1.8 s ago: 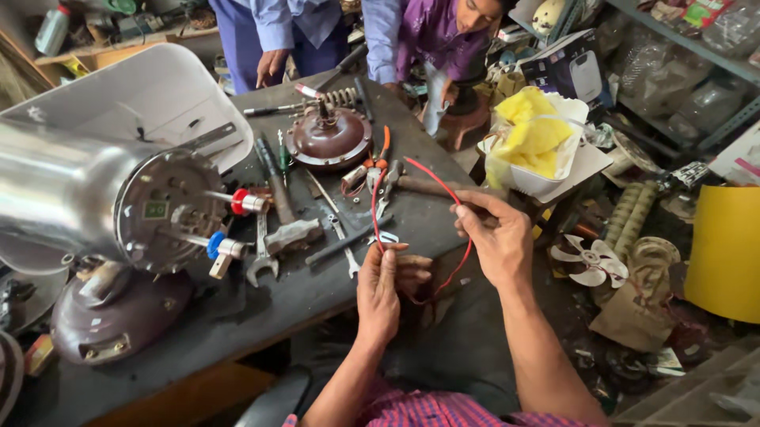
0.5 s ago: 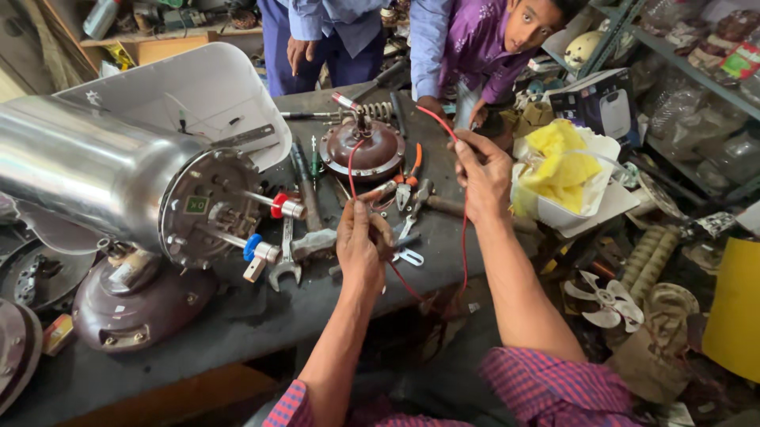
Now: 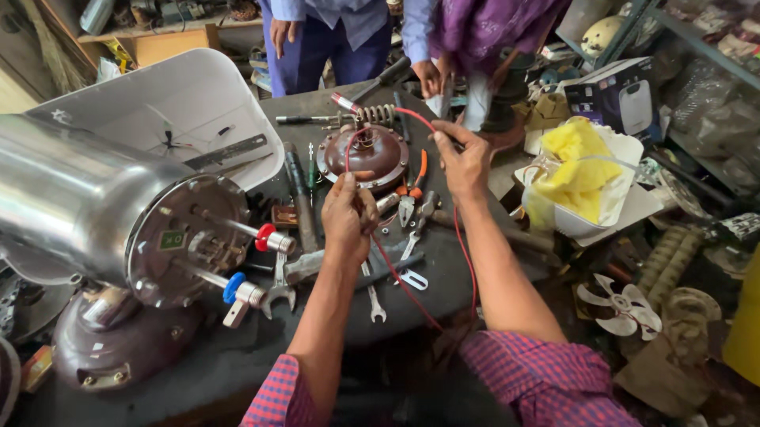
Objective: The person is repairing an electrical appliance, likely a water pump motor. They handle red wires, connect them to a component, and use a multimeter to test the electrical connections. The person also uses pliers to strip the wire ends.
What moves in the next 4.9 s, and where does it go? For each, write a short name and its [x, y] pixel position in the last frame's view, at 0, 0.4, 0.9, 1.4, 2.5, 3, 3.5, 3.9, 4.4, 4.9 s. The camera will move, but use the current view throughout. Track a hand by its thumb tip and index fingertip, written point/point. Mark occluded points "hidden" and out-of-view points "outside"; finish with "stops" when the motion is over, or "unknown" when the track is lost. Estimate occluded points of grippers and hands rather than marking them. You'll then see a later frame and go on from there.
right hand: [436, 135]/[433, 124] [434, 146]/[430, 137] [440, 145]/[437, 136] [431, 150]/[427, 140] [437, 158]/[433, 148] [437, 157]/[434, 148] [436, 157]/[433, 147] [436, 157]/[433, 147] [441, 154]/[435, 144] [436, 149]/[433, 140]

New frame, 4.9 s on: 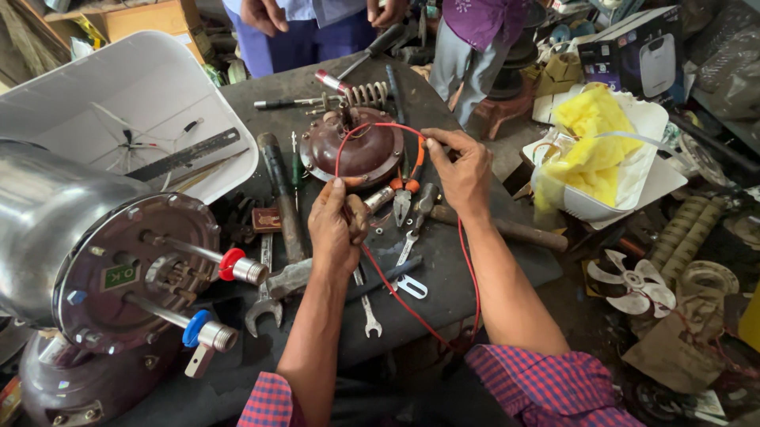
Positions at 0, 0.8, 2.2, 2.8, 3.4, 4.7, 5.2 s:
right hand: [429, 140]/[426, 129] [427, 140]/[425, 128] [423, 139]/[419, 128] [420, 140]/[416, 129] [419, 142]/[415, 130] [403, 129]/[398, 120] [409, 127]/[404, 117]

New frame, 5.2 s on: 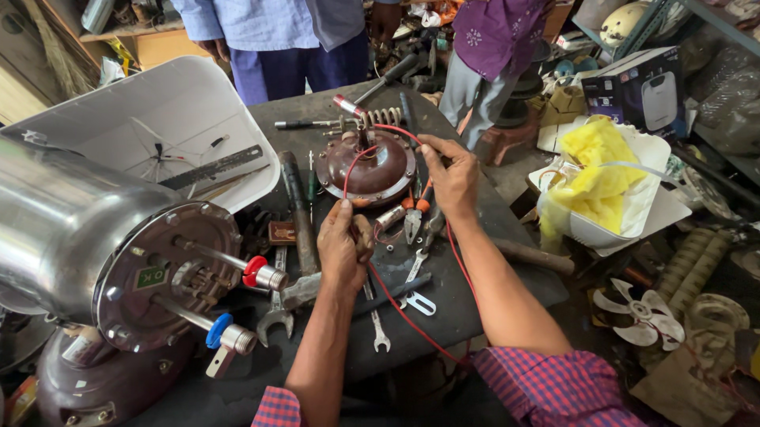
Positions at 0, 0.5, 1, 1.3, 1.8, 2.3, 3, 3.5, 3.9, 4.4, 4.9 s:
right hand: [423, 149]/[419, 139] [422, 148]/[419, 138] [442, 151]/[437, 144] [437, 155]/[433, 147] [436, 157]/[432, 150] [438, 158]/[435, 150] [437, 159]/[434, 152] [438, 163]/[433, 156] [451, 153]/[446, 146] [445, 151]/[444, 145] [445, 155]/[444, 149]

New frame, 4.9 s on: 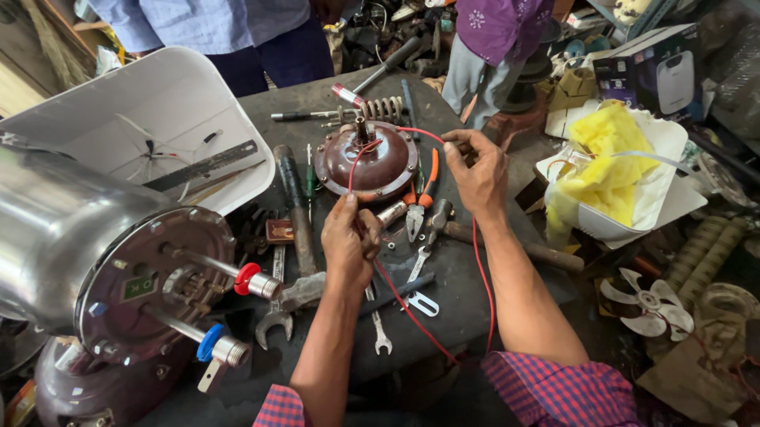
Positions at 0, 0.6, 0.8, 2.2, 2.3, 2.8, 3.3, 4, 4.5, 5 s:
right hand: [447, 144]/[446, 138] [434, 148]/[433, 144] [432, 149]/[430, 145] [427, 150]/[425, 146] [426, 150]/[425, 147] [434, 144]/[433, 139] [426, 148]/[425, 144] [425, 148]/[424, 144] [425, 149]/[424, 144] [440, 141]/[438, 135]

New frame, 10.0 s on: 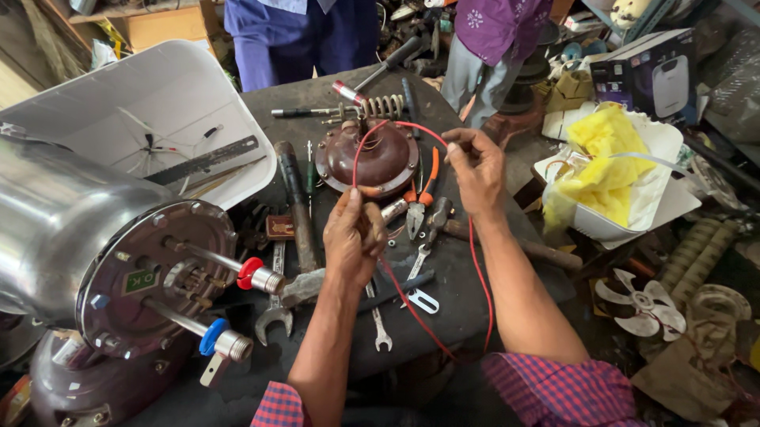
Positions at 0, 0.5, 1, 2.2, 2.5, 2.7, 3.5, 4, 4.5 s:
red test lead wires: [355, 187] [378, 208] [368, 205] [349, 211] [352, 214] [356, 214] outside outside outside
wooden drawer with metal handle: hidden hidden hidden hidden hidden hidden hidden [365, 378] [378, 415]
left hand: [352, 192]/[374, 195] [373, 199]/[386, 188] [364, 203]/[375, 177] [352, 228]/[367, 200] [352, 227]/[368, 199] [352, 226]/[368, 198] outside outside outside
right hand: [449, 147]/[444, 140] [394, 206]/[394, 199] [404, 156]/[405, 147] [373, 127]/[347, 125] [356, 123]/[352, 91] [412, 138]/[411, 109] [458, 374]/[449, 355] [375, 395]/[361, 369] outside

